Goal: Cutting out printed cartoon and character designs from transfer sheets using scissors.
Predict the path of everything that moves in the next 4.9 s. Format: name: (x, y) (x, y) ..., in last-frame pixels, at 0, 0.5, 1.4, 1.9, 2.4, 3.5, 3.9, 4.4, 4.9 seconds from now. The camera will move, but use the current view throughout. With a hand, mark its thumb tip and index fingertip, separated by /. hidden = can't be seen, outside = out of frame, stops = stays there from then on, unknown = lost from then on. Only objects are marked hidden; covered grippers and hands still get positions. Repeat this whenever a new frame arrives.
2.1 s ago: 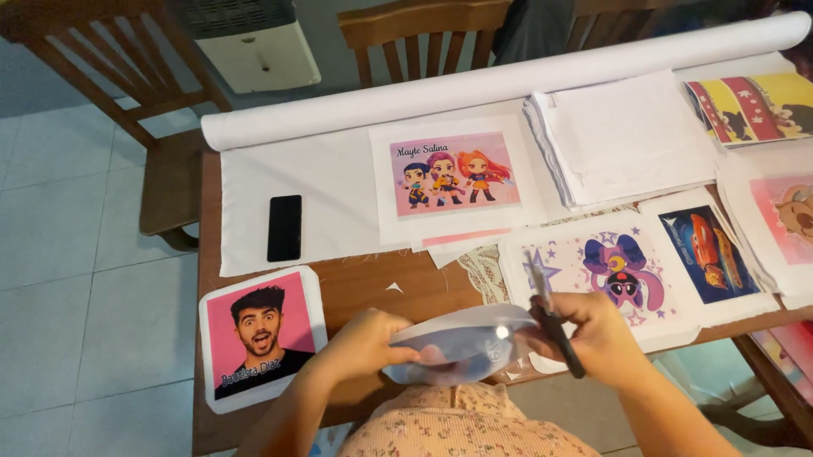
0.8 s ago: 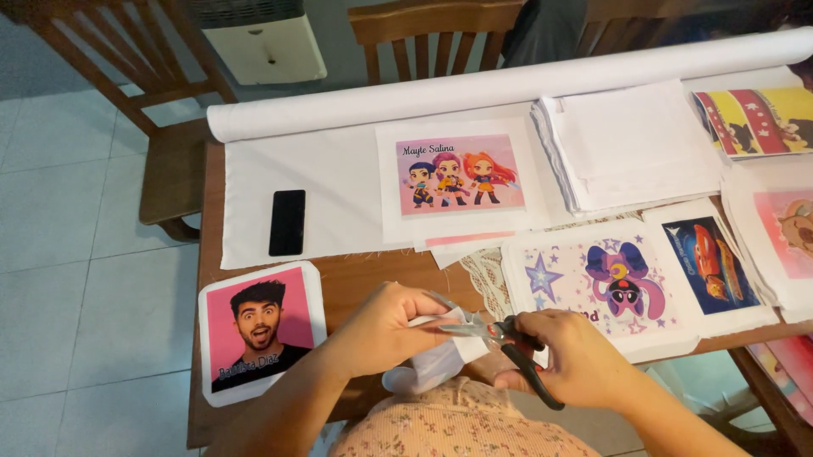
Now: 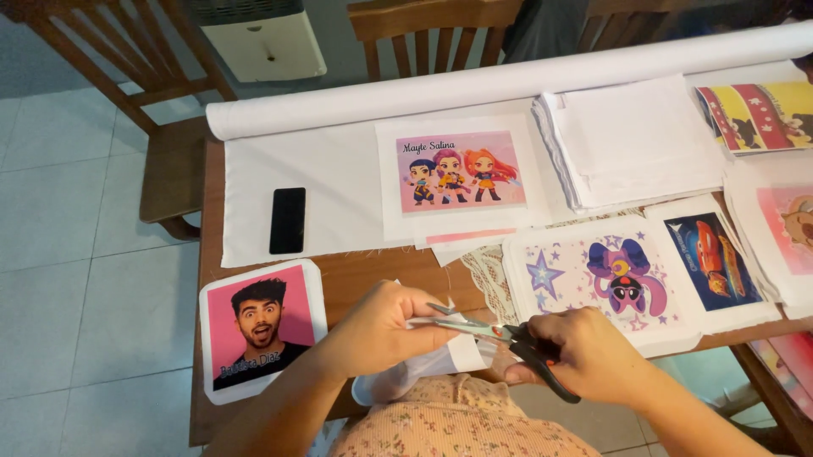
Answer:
black-handled scissors: (506, 336) (514, 340) (511, 343) (508, 344) (506, 341) (527, 306) (613, 290) (784, 384) (811, 383)
blue Lightning McQueen printed sheet: (429, 358) (430, 362) (435, 372) (438, 372) (438, 368) (439, 345) (489, 329) (632, 351) (662, 357)
left hand: (459, 336)/(474, 328) (454, 342)/(445, 351) (463, 352)/(445, 359) (465, 357)/(451, 356) (462, 350)/(444, 355) (381, 274)/(410, 288) (337, 354)/(316, 373) (433, 304)/(419, 269) (493, 410)/(522, 409)
right hand: (508, 381)/(554, 357) (521, 379)/(560, 365) (520, 378)/(570, 361) (514, 389)/(563, 362) (507, 382)/(555, 366) (504, 341)/(531, 344) (565, 329)/(566, 327) (711, 359)/(752, 374) (744, 361)/(779, 371)

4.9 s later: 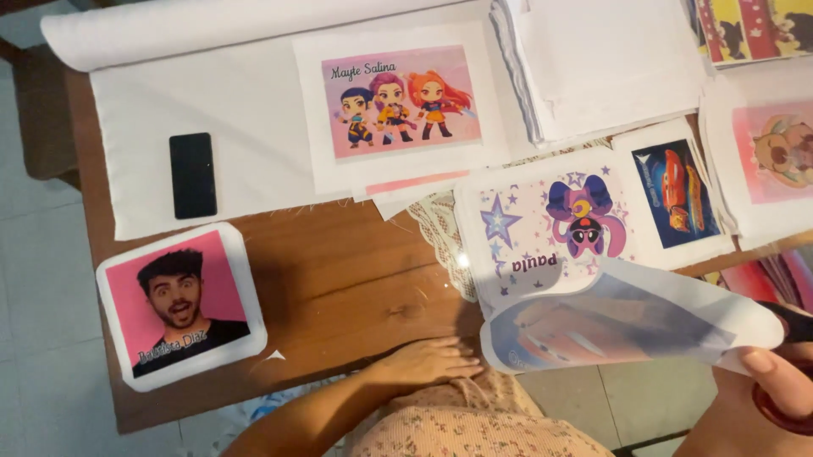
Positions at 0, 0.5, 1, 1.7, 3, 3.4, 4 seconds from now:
black-handled scissors: (790, 355) (675, 259) (413, 325) (642, 271) (445, 326) (453, 324) (470, 325)
blue Lightning McQueen printed sheet: (629, 324) (571, 288) (393, 365) (480, 296) (374, 365) (384, 366) (380, 376)
left hand: (453, 367)/(482, 365) (318, 356)/(279, 345) (386, 388)/(373, 310) (344, 340)/(346, 340) (384, 344)/(406, 351) (391, 344)/(415, 347) (393, 362)/(392, 368)
right hand: (716, 325)/(759, 346) (640, 329)/(651, 295) (418, 356)/(432, 352) (611, 301)/(595, 276) (433, 394)/(473, 347) (448, 380)/(499, 348) (473, 371)/(516, 348)

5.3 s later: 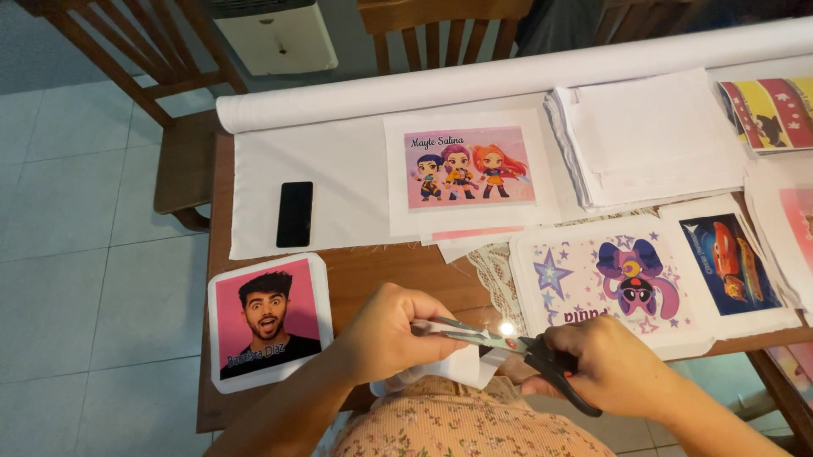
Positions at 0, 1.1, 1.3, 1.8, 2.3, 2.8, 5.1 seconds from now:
black-handled scissors: (518, 345) (514, 342) (509, 344) (606, 317) (763, 266) (691, 317) (472, 250)
blue Lightning McQueen printed sheet: (447, 363) (447, 376) (444, 362) (479, 316) (623, 239) (604, 280) (603, 279)
left hand: (463, 348)/(463, 344) (467, 362)/(462, 365) (457, 345)/(444, 354) (444, 245)/(445, 243) (568, 250)/(587, 244) (547, 333)/(564, 319) unknown
right hand: (524, 395)/(569, 374) (510, 387)/(550, 369) (502, 400)/(498, 371) (584, 321)/(599, 316) (739, 271)/(760, 268) (688, 342)/(706, 331) (493, 272)/(492, 250)

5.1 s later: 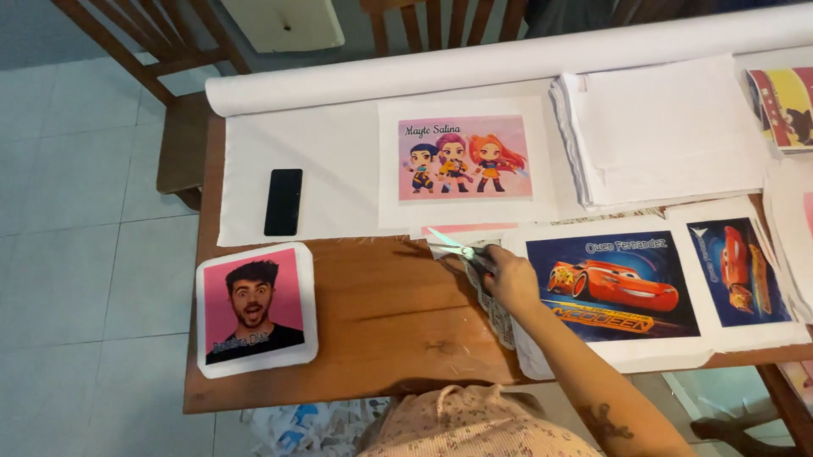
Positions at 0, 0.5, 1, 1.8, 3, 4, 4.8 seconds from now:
black-handled scissors: (469, 254) (375, 212) (373, 208) (392, 192) (411, 188) (495, 274) (534, 360)
pink Mayte Salina cartoon girls sheet: (464, 159) (464, 159) (464, 159) (464, 159) (460, 161) (424, 238) (435, 292)
right hand: (489, 278)/(490, 255) (395, 230)/(394, 215) (391, 223)/(390, 213) (379, 212)/(389, 210) (398, 199)/(409, 197) (481, 266)/(485, 276) (504, 359)/(511, 362)

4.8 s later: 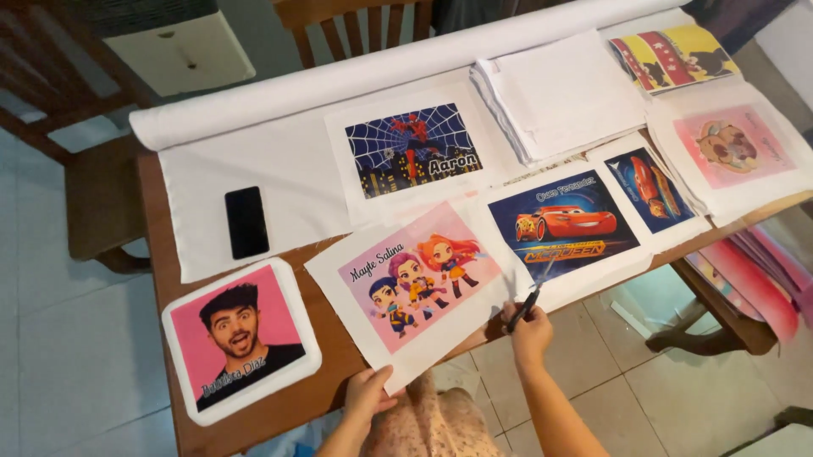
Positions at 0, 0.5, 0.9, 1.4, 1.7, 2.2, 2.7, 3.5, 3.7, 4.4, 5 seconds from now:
black-handled scissors: (530, 300) (476, 431) (438, 432) (422, 436) (417, 431) (408, 425) (409, 424) (406, 417) (400, 408) (395, 396) (386, 384)
left hand: (390, 368)/(393, 370) (391, 373)/(392, 377) (390, 379)/(391, 382) (381, 380)/(379, 386) (383, 383)/(381, 386) (384, 380)/(384, 386) (384, 382)/(387, 386) (386, 384)/(383, 391) (386, 386)/(383, 391) (386, 392)/(385, 392) (388, 397)/(389, 395)
right hand: (505, 308)/(510, 309) (474, 453)/outside (435, 455)/outside outside (410, 452)/outside (399, 444)/outside (397, 443)/outside (395, 442)/(416, 456) (389, 435)/(409, 449) (384, 424)/(406, 434) (374, 411)/(396, 421)

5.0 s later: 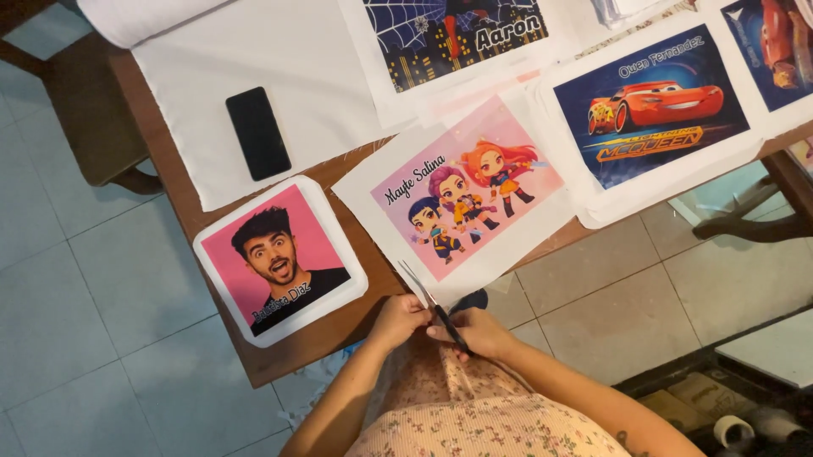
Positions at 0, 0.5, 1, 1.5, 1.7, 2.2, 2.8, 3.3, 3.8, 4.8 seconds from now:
black-handled scissors: (436, 307) (426, 302) (416, 294) (406, 287) (402, 283) (394, 272) (384, 264) (369, 249) (358, 239) (343, 227)
left hand: (436, 313)/(436, 310) (432, 316)/(432, 316) (428, 320)/(427, 323) (423, 321)/(423, 321) (436, 318)/(432, 325) (434, 319)/(427, 323) (433, 322)/(425, 318) (430, 323)/(418, 332) (427, 324)/(423, 330) (428, 326)/(407, 333)
right hand: (427, 335)/(449, 342) (429, 332)/(443, 340) (415, 324)/(435, 333) (402, 317)/(427, 327) (398, 309)/(419, 319) (387, 296)/(413, 307) (376, 286)/(403, 293) (357, 272)/(387, 276) (345, 260)/(375, 268) (334, 250)/(363, 254)

